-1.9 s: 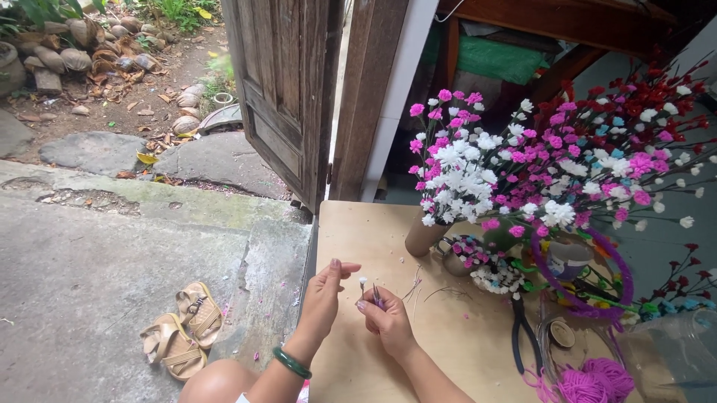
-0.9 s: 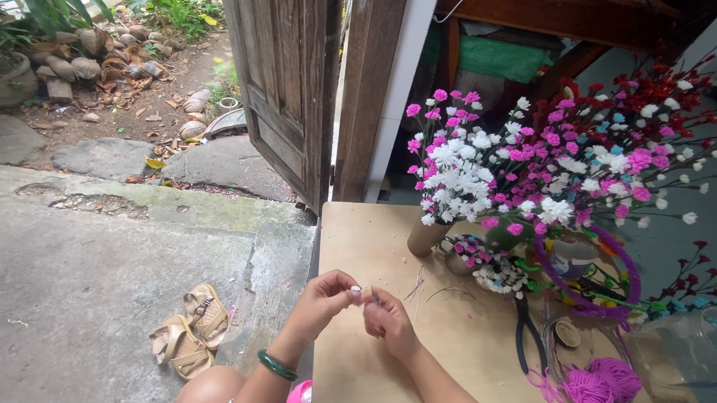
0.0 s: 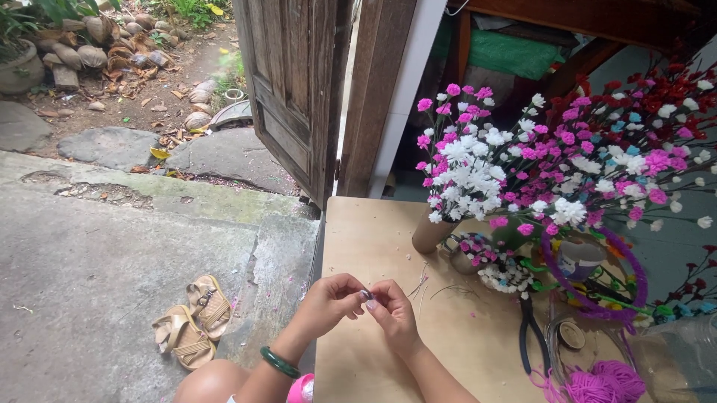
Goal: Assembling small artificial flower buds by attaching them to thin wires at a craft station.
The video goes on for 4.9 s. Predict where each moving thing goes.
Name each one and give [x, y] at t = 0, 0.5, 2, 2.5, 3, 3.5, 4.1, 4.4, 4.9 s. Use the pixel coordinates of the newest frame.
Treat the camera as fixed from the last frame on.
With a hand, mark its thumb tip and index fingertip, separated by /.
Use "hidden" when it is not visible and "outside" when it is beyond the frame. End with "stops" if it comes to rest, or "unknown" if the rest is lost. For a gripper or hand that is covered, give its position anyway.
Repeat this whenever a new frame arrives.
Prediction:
left hand: [366, 295]/[365, 298] [363, 299]/[364, 302] [367, 287]/[367, 287] [366, 291]/[364, 296] [363, 293]/[364, 297] [368, 288]/[370, 287] [358, 282]/[363, 272] [367, 285]/[367, 284] [365, 286]/[367, 285]

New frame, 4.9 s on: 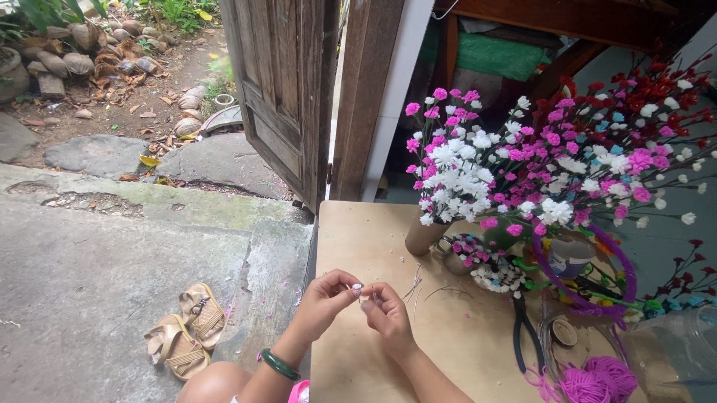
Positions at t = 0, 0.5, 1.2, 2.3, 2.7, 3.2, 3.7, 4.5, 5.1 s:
left hand: [357, 291]/[359, 289] [358, 294]/[358, 296] [360, 296]/[359, 298] [359, 289]/[355, 262] [355, 287]/[348, 259] [355, 292]/[352, 259] [358, 295]/[359, 260] [359, 292]/[353, 257] [348, 274]/[348, 255]
right hand: [365, 303]/[363, 297] [365, 303]/[365, 301] [367, 299]/[365, 304] [363, 301]/[381, 262] [378, 298]/[371, 290] [369, 298]/[368, 298] [364, 301]/[364, 300] [375, 297]/[368, 287] [360, 300]/[364, 308]

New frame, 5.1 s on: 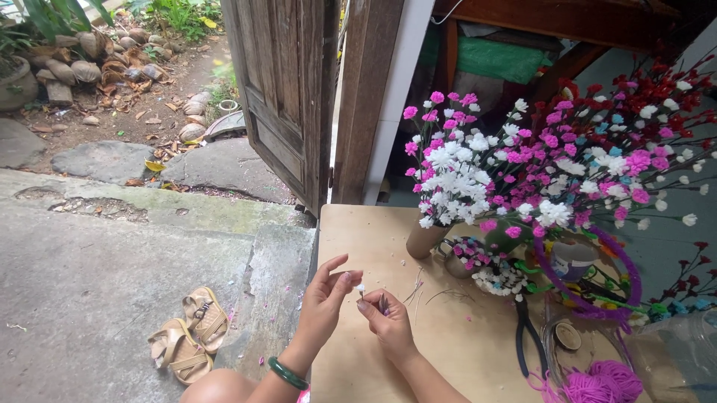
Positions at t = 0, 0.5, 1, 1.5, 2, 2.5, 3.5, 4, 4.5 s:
small white flower bud on wire: [361, 289] [361, 289] [362, 293] [364, 295] [363, 297] [358, 293] [368, 280] [348, 272] [349, 268]
purple thread snips: [382, 303] [384, 303] [375, 300] [371, 300] [369, 301] [387, 308] [393, 301] [383, 302] [373, 354]
left hand: [348, 277]/[348, 258] [361, 293]/[363, 291] [364, 296]/[363, 297] [363, 298]/[365, 302] [358, 300]/[362, 305] [363, 296]/[360, 292] [346, 288]/[334, 278] [354, 281]/[351, 281] [353, 277]/[360, 280]
right hand: [361, 303]/[365, 311] [360, 300]/[368, 312] [375, 301]/[374, 301] [371, 303]/[370, 302] [369, 303]/[366, 302] [382, 298]/[376, 285] [369, 297]/[377, 304] [362, 301]/[365, 310] [369, 362]/[375, 349]

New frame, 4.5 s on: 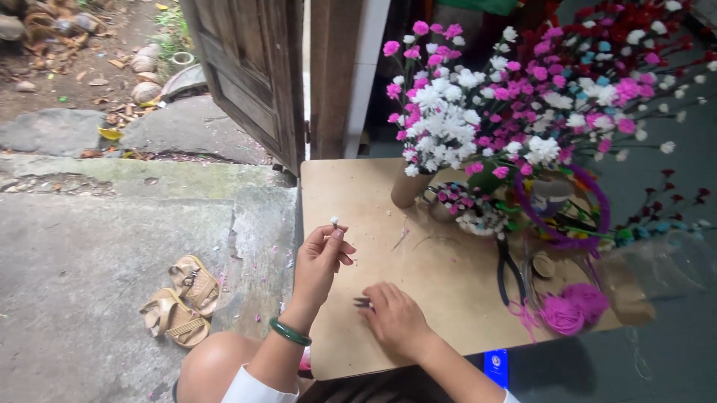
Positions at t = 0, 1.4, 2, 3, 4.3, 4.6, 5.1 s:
small white flower bud on wire: [335, 223] [509, 218] hidden hidden hidden hidden hidden
purple thread snips: [365, 302] [394, 316] stops
left hand: [339, 232]/[347, 234] [425, 275]/[429, 249] [426, 278]/[429, 249] [381, 251]/[393, 213] [240, 298]/[254, 202] [256, 239]/[321, 202] [265, 222]/[279, 203]
right hand: [362, 310]/[367, 298] [510, 215]/[538, 194] [481, 194]/[515, 174] [518, 300]/[526, 278] [349, 336]/[269, 297] [353, 263]/[355, 219] [507, 272]/[501, 246]

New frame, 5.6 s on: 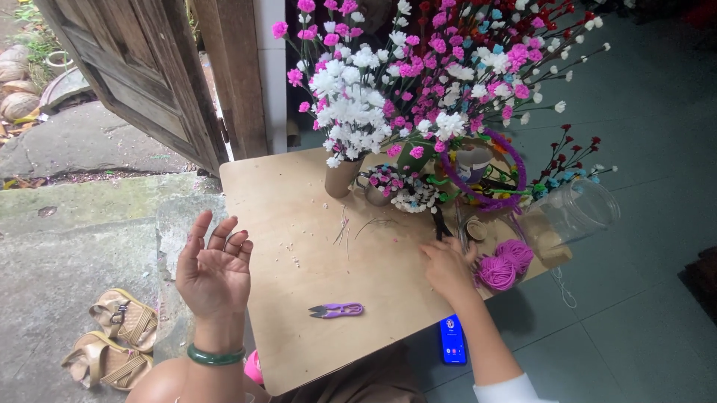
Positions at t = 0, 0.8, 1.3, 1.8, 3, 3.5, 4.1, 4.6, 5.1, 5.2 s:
left hand: [193, 239]/[209, 217] [212, 237]/[226, 220] [224, 239]/[235, 224] [233, 235]/[245, 222] [252, 240]/[256, 229] [266, 242]/[270, 233] [222, 242]/[225, 233] [111, 266]/[107, 254] [36, 238]/[103, 199] outside/[40, 188]
right hand: [433, 252]/[419, 243] [458, 286]/[445, 265] [413, 281]/[427, 263] [404, 247]/[412, 230] [378, 287]/[397, 232] [362, 330]/[359, 265] [241, 290]/[272, 238] [162, 250]/[173, 258] [141, 214]/[162, 202] [132, 233]/[153, 209]

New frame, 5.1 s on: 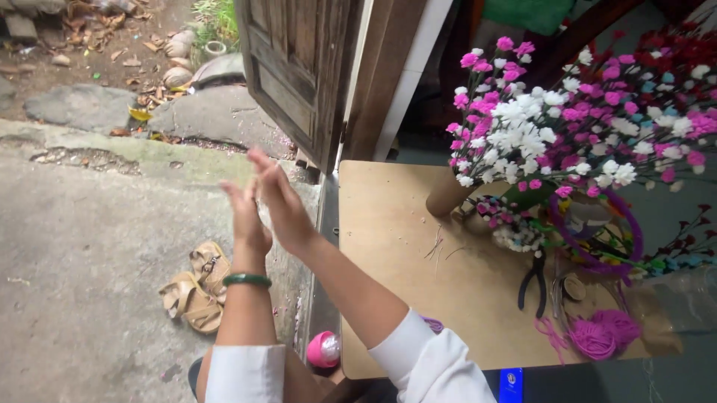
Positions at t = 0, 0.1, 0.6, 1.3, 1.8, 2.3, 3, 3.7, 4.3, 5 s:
cardboard tube of pink and white flowers: [449, 194] [449, 194] [449, 194] [449, 194] [449, 194] [449, 194] [436, 199] [407, 180] [394, 193] [412, 167]
left hand: [227, 180]/[266, 164] [204, 185]/[242, 144] [181, 194]/[187, 170] [199, 192]/[210, 175] [292, 201]/[286, 172] [124, 209]/[128, 175] [273, 190]/[269, 182] [371, 223]/[374, 187] [387, 248]/[381, 201] [375, 219]/[382, 213]
right hand: [284, 183]/[293, 178] [274, 196]/[286, 181] [376, 178]/[402, 171] [345, 208]/[374, 199] [328, 124]/[282, 135] [398, 232]/[412, 223] [432, 180]/[479, 168] [423, 176]/[475, 102] [404, 201]/[412, 137] [428, 163]/[472, 93]

